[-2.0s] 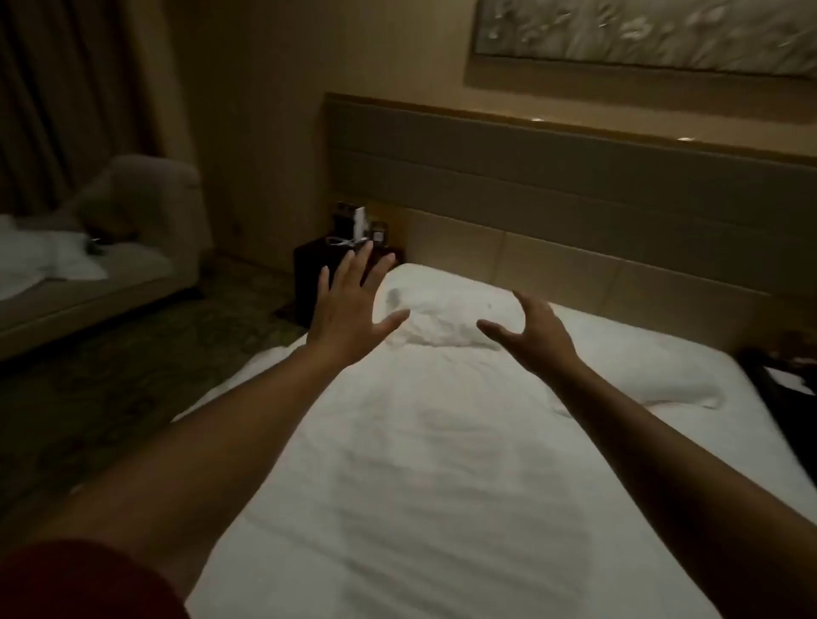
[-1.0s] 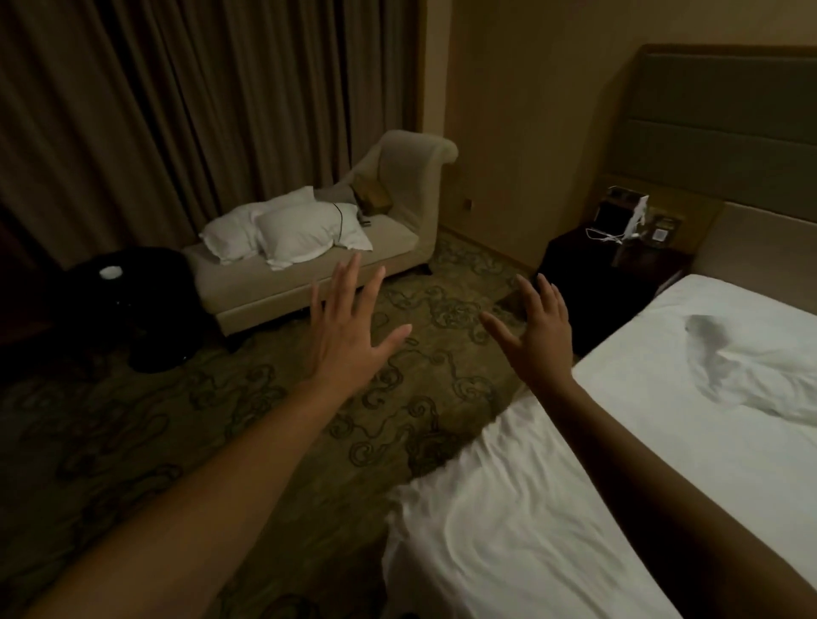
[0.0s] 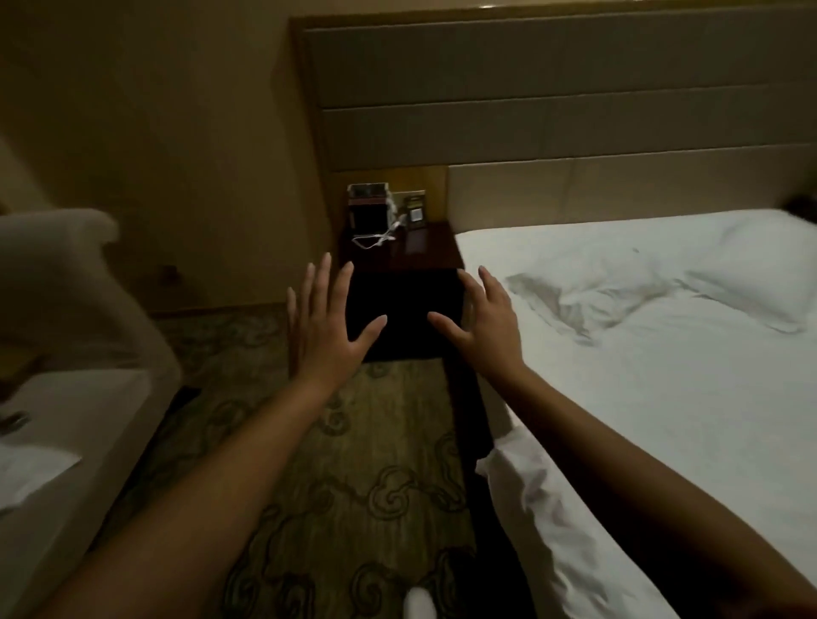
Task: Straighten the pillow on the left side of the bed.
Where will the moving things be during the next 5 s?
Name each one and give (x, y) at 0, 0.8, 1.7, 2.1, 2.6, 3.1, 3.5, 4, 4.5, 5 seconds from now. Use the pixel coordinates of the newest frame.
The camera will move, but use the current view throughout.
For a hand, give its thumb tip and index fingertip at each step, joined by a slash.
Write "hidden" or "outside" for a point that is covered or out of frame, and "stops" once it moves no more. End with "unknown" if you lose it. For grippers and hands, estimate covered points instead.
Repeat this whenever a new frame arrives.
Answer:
white pillow with brown stripe: (594, 287) (594, 287) (612, 333) (623, 305) (597, 247) (577, 275) (550, 256) (542, 258) (541, 266) (544, 270)
left hand: (381, 314)/(345, 262) (502, 174)/(499, 157) (560, 265)/(567, 265) (566, 228)/(563, 234) (548, 188)/(541, 198) (545, 194)/(541, 196) (522, 167)/(517, 168) (521, 166)/(520, 181) (509, 181)/(515, 189) (516, 180)/(513, 188)
right hand: (433, 310)/(462, 268) (513, 189)/(539, 189) (611, 298)/(620, 322) (598, 238)/(611, 250) (531, 192)/(535, 191) (584, 179)/(591, 188) (595, 175)/(598, 189) (586, 199)/(584, 202) (564, 191)/(565, 191) (614, 193)/(610, 206)

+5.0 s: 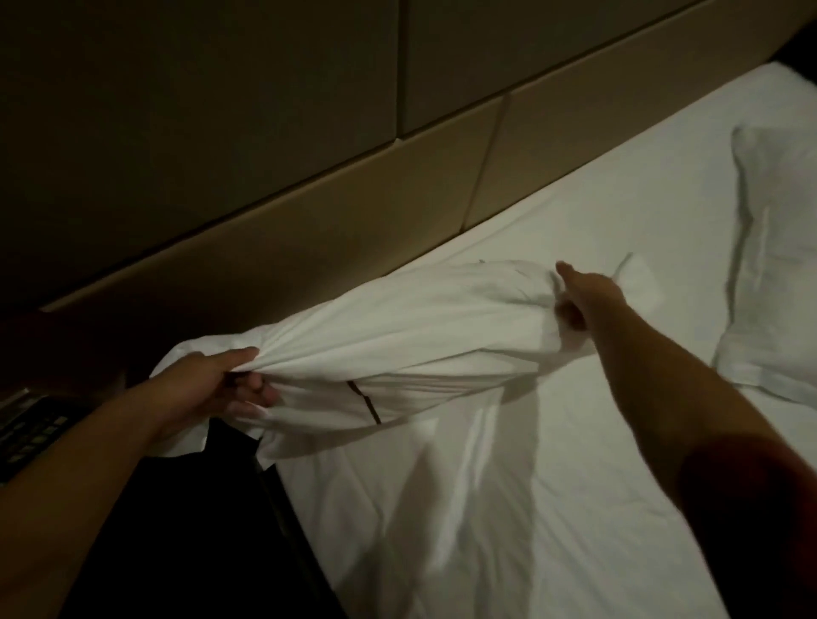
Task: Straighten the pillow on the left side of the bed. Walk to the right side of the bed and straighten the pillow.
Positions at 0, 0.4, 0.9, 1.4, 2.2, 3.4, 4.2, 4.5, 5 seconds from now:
white pillow with brown stripe: (408, 345) (401, 357) (382, 347) (304, 318) (315, 315) (289, 327) hidden hidden hidden
left hand: (261, 353)/(265, 382) (258, 355)/(265, 383) (224, 341)/(234, 383) (96, 341)/(123, 364) (109, 327)/(129, 354) (61, 322)/outside unknown
right hand: (559, 258)/(562, 306) (635, 294)/(636, 320) (585, 247)/(581, 263) (492, 165)/(499, 167) (470, 141)/(488, 175) (469, 222)/(475, 226) unknown

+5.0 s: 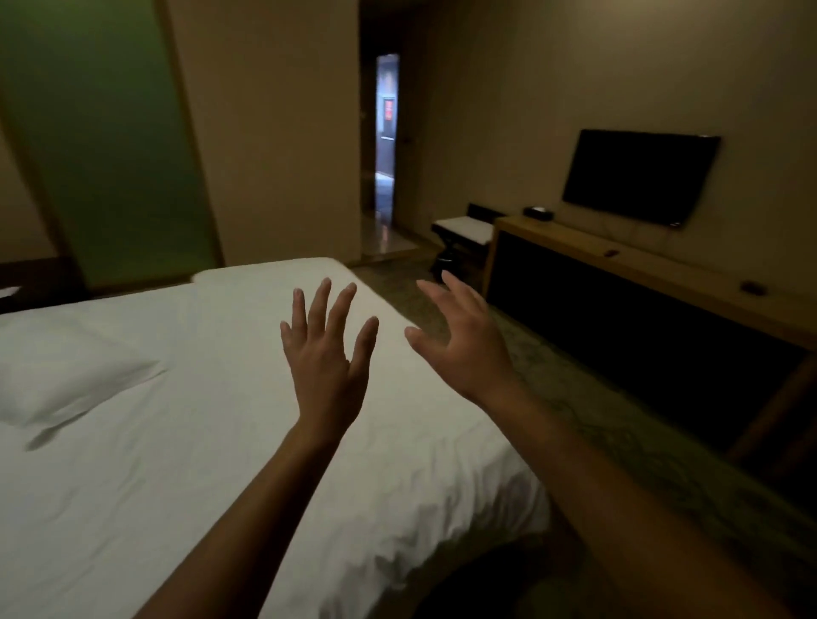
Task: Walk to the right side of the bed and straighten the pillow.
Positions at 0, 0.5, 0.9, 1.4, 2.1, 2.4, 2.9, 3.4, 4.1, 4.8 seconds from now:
left hand: (374, 320)/(354, 287) (555, 302)/(541, 280) (598, 270)/(589, 257) (570, 245)/(559, 236) (490, 209)/(482, 206) (447, 195)/(440, 191) (386, 191)/(379, 186) (330, 173)/(324, 168) (244, 164)/(236, 161) (146, 166)/(138, 165)
right hand: (407, 323)/(421, 278) (595, 307)/(610, 277) (647, 267)/(657, 248) (622, 247)/(621, 235) (527, 205)/(524, 198) (475, 192)/(472, 185) (408, 181)/(403, 174) (349, 170)/(344, 163) (258, 160)/(249, 154) (150, 163)/(137, 157)

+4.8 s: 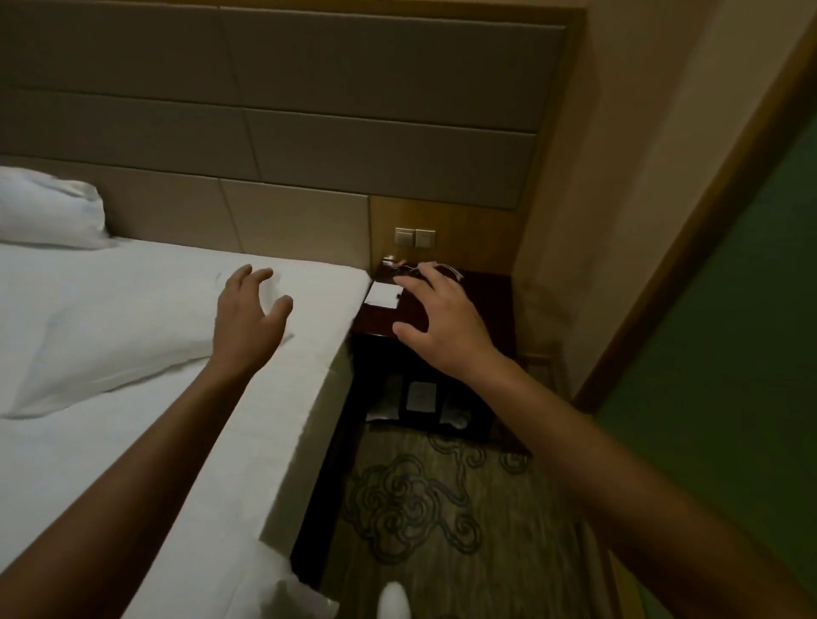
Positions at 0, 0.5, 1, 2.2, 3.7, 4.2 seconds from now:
white pillow with brown stripe: (134, 338) (134, 338) (134, 338) (220, 277) (301, 207) (309, 208)
left hand: (285, 298)/(267, 273) (286, 233)/(271, 223) (245, 304)/(230, 305) (168, 280)/(189, 281) (275, 209)/(272, 219) (293, 203)/(290, 216)
right hand: (393, 322)/(397, 276) (357, 221)/(357, 199) (284, 273)/(291, 278) (277, 245)/(274, 250) (352, 222)/(358, 222) (359, 235)/(367, 240)

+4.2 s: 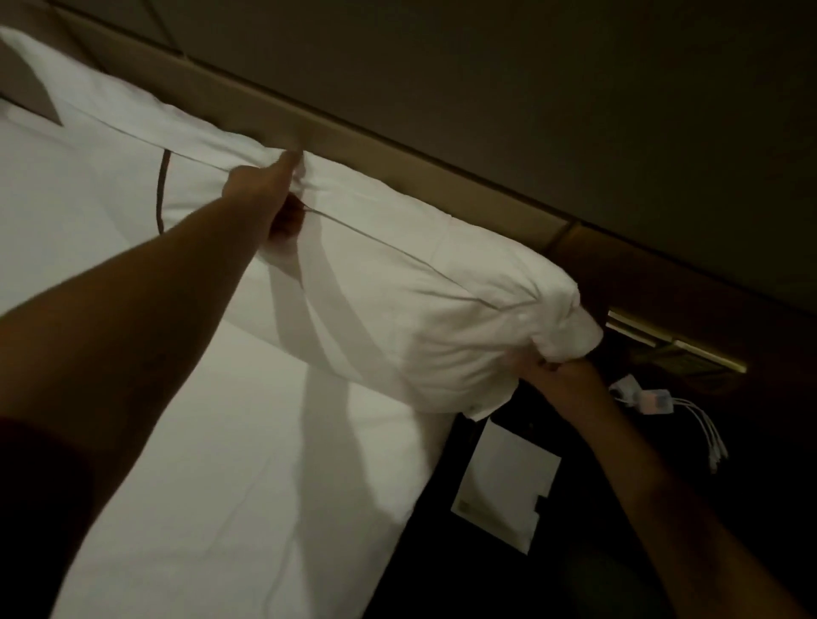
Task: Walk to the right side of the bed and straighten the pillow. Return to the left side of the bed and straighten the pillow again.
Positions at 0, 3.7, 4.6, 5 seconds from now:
white pillow with brown stripe: (332, 255) (154, 191) hidden hidden
left hand: (296, 147)/(288, 189) outside unknown
right hand: (501, 352)/(521, 334) (324, 159)/(325, 159) unknown

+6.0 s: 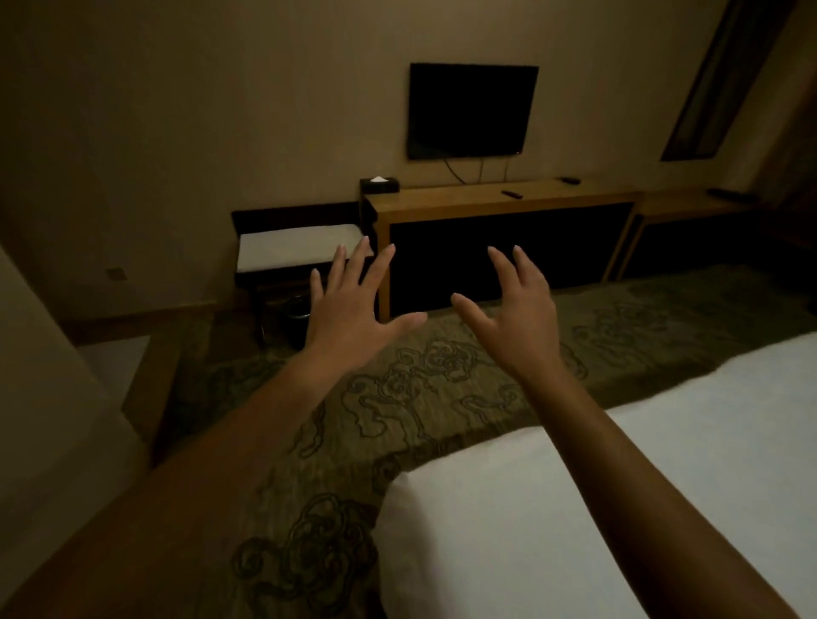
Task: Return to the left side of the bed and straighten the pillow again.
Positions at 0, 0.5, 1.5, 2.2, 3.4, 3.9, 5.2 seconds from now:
left hand: (422, 308)/(389, 241) (351, 200)/(342, 167) (563, 146)/(568, 138) (712, 140)/(717, 138) outside outside unknown
right hand: (457, 290)/(495, 245) (370, 196)/(408, 178) (571, 153)/(604, 145) (734, 155)/(763, 149) outside outside unknown

